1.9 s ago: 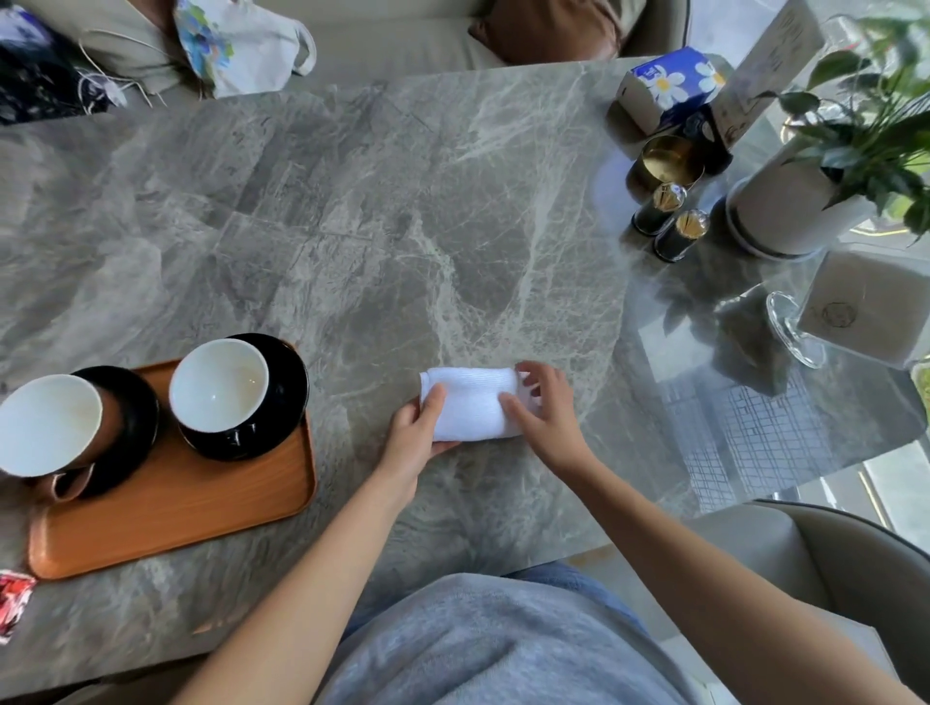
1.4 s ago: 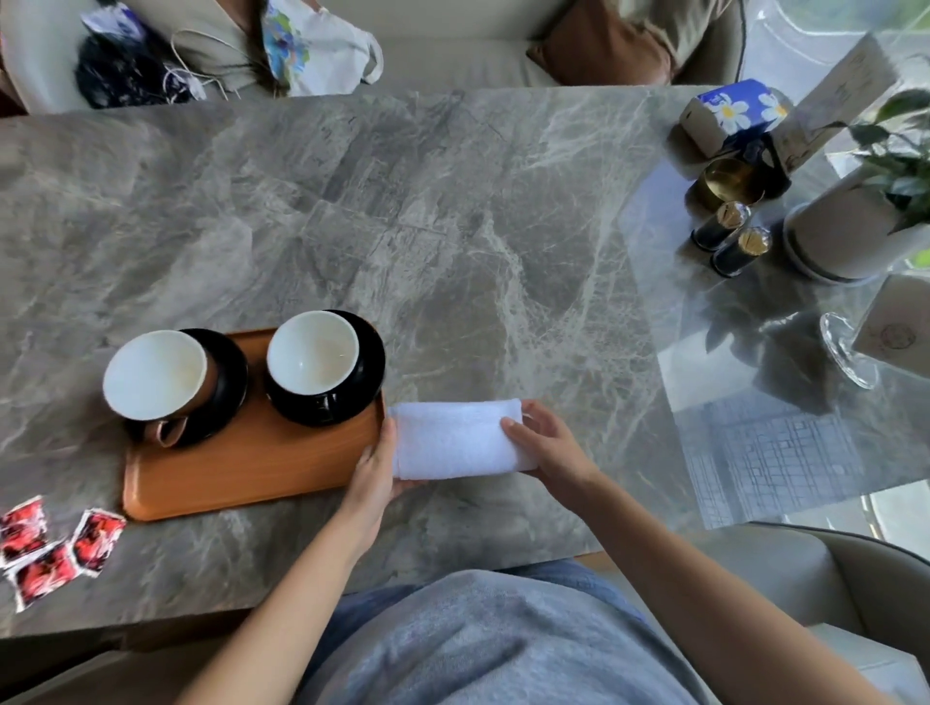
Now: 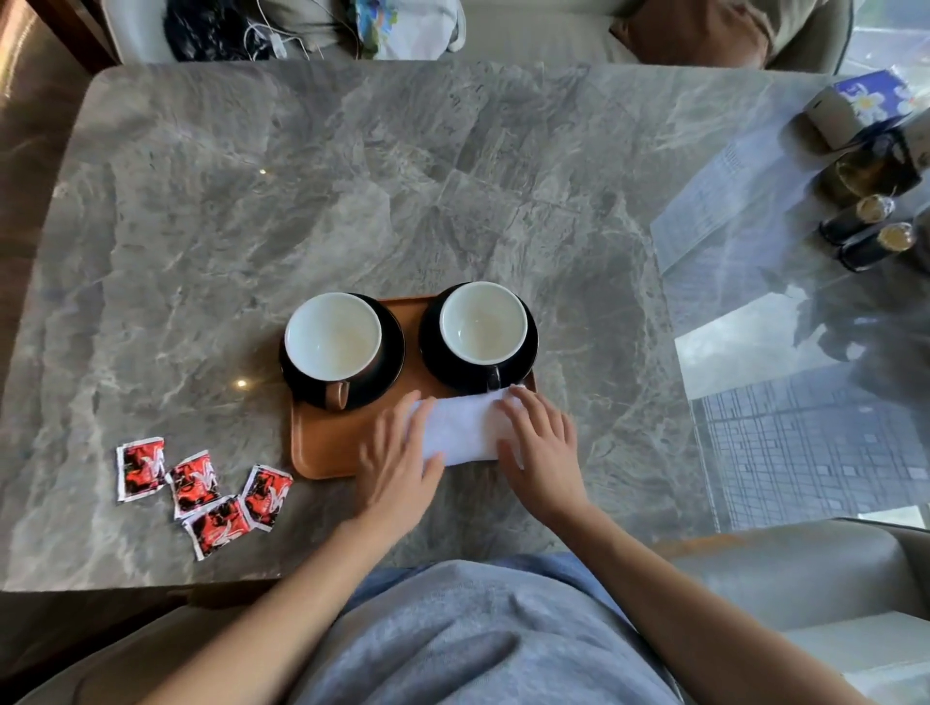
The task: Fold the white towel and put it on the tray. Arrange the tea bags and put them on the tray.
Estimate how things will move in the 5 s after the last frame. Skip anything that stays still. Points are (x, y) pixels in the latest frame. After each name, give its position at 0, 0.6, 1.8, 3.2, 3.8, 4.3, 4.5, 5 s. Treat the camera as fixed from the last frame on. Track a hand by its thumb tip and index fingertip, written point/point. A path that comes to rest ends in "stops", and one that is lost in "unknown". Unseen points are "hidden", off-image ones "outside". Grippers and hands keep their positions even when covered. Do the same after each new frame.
folded white towel: (466, 429) (466, 428) (457, 432) (426, 423) stops
red and black tea bag: (217, 526) (217, 526) (217, 526) (196, 530) hidden hidden hidden hidden
red and black tea bag: (266, 496) (266, 496) (266, 496) (269, 497) (206, 549) (187, 557) (180, 555) hidden
red and black tea bag: (192, 484) (192, 484) (192, 484) (192, 484) (192, 484) (199, 483) (202, 481) (164, 549)
left hand: (438, 458)/(426, 404) (430, 479)/(441, 420) (407, 497)/(402, 429) (203, 531)/(199, 519) (206, 524)/(221, 514) (190, 539)/(196, 527) (151, 531)/(190, 522) (185, 541)/(177, 525)
right hand: (506, 442)/(504, 403) (511, 431)/(506, 391) (492, 459)/(471, 426) (266, 493)/(260, 461) (157, 520)/(167, 523) (207, 499)/(197, 450) (211, 469)/(210, 457) (146, 522)/(137, 496)

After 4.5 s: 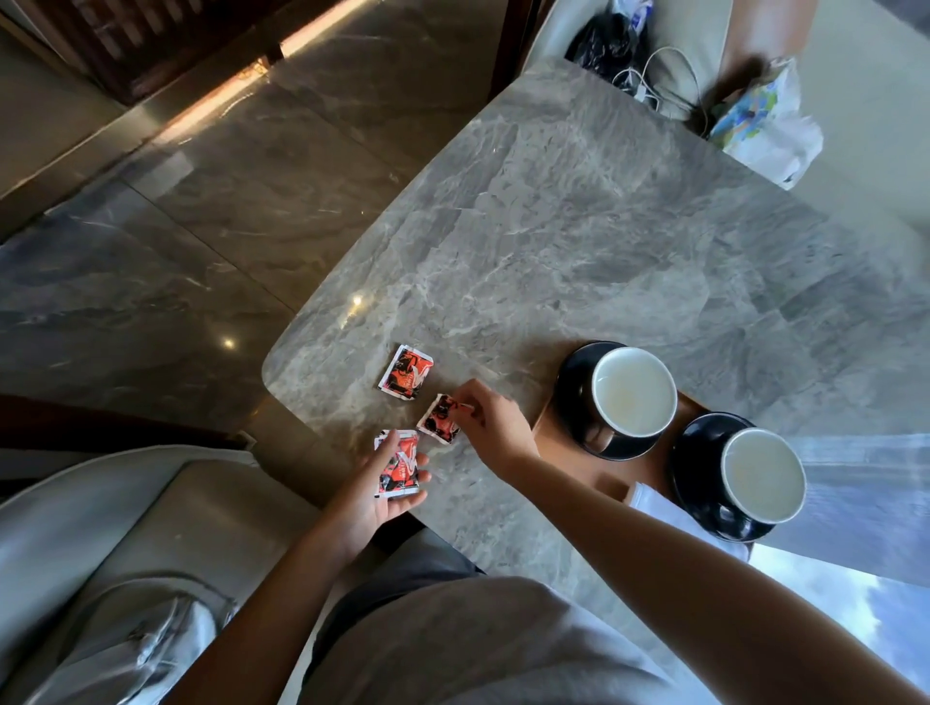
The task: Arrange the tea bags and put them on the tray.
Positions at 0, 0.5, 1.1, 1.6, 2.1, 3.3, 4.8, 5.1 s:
red and black tea bag: (442, 417) (395, 453) (388, 478) hidden hidden hidden hidden hidden
red and black tea bag: (405, 371) (405, 371) (428, 400) (472, 472) (513, 506) (589, 512) (569, 485) (566, 478)
left hand: (396, 432)/(419, 445) (411, 458)/(417, 442) (388, 448)/(407, 449) (472, 443)/(494, 458) (531, 510)/(543, 500) (602, 495)/(623, 506) (556, 476)/(557, 463) (548, 488)/(574, 444)
right hand: (454, 413)/(457, 403) (398, 422)/(399, 395) (444, 391)/(442, 382) (491, 456)/(491, 448) (496, 541)/(511, 437) (554, 538)/(590, 433) (583, 488)/(577, 478) (577, 474)/(571, 460)

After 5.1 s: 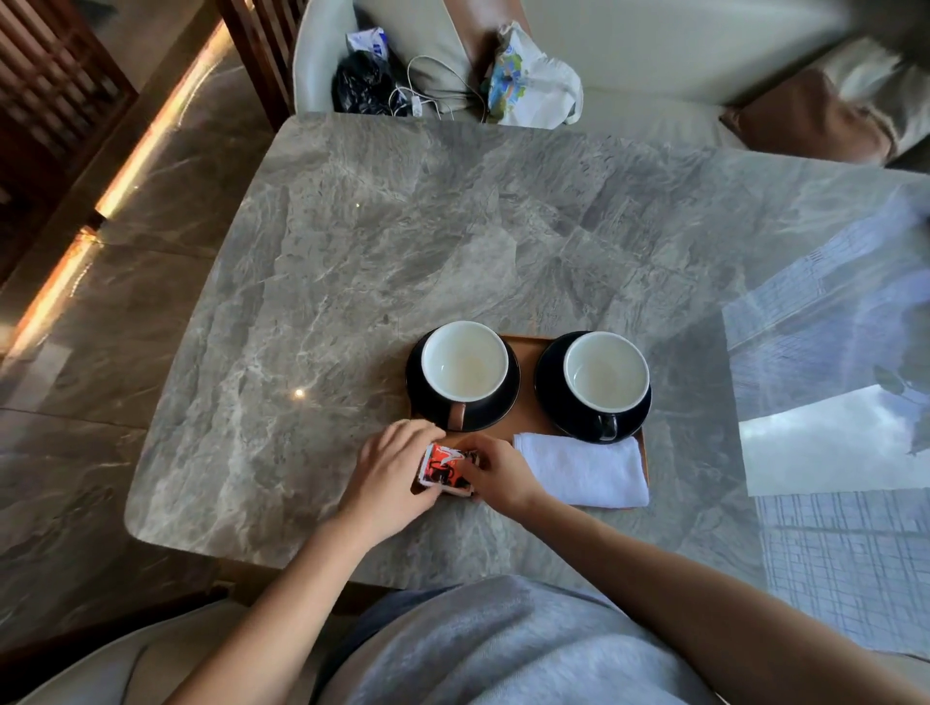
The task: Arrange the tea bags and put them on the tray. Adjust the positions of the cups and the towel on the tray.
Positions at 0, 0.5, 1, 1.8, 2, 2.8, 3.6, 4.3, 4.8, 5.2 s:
left hand: (435, 485)/(441, 432) (437, 479)/(449, 439) (445, 490)/(454, 441) (444, 490)/(450, 446) (447, 492)/(451, 447) (497, 388)/(515, 405) (438, 360)/(430, 347) (438, 364)/(439, 339) (440, 365)/(437, 342) (434, 351)/(421, 341)
right hand: (456, 458)/(451, 448) (452, 453)/(446, 442) (472, 447)/(465, 465) (471, 431)/(451, 457) (464, 435)/(450, 456) (461, 337)/(426, 319) (490, 376)/(487, 358) (499, 360)/(490, 345) (501, 357)/(489, 342) (498, 356)/(510, 331)

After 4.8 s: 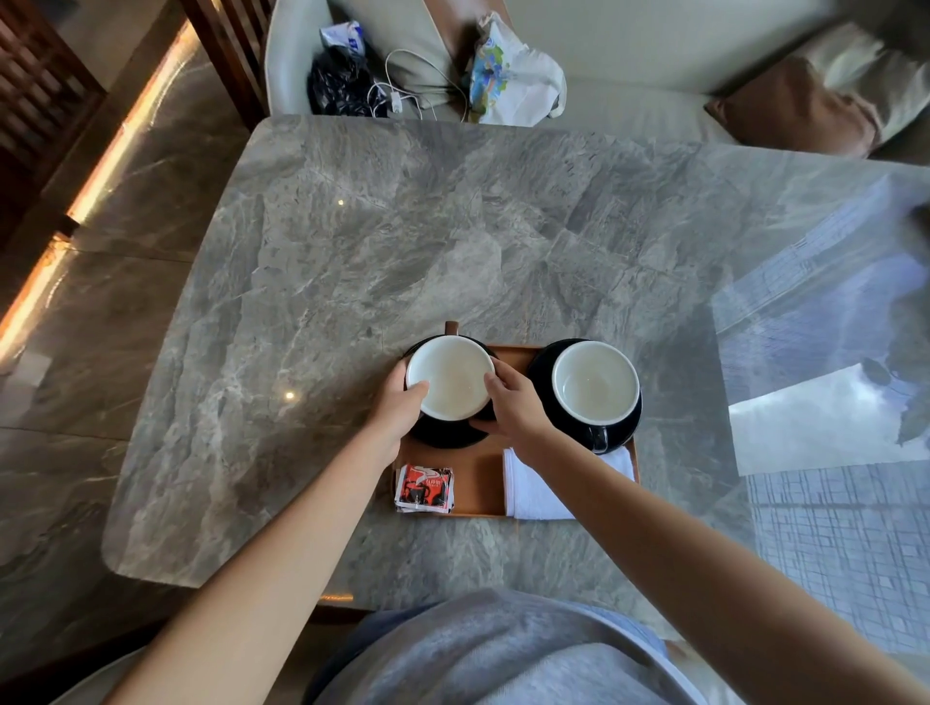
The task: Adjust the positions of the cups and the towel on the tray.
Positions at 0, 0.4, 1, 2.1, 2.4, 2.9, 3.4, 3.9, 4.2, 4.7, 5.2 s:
folded white towel: (549, 491) (549, 491) (549, 491) (549, 491) (549, 491) (549, 491) (549, 491) (549, 491) (572, 485) (561, 485) (560, 484)
left hand: (425, 380)/(422, 355) (419, 367)/(405, 356) (648, 424)/(679, 448) (558, 392)/(551, 382) (558, 391)/(552, 381) (562, 388)/(561, 376) (560, 387)/(553, 374) (571, 403)/(562, 391) (544, 523)/(561, 476) (513, 513)/(539, 477) (520, 507)/(543, 470)
right hand: (488, 370)/(475, 355) (484, 371)/(497, 343) (558, 369)/(520, 365) (595, 401)/(613, 402) (620, 395)/(613, 391) (623, 390)/(618, 389) (622, 394)/(618, 390) (634, 388)/(639, 370) (623, 524)/(619, 491) (600, 511)/(598, 490) (602, 512)/(599, 490)

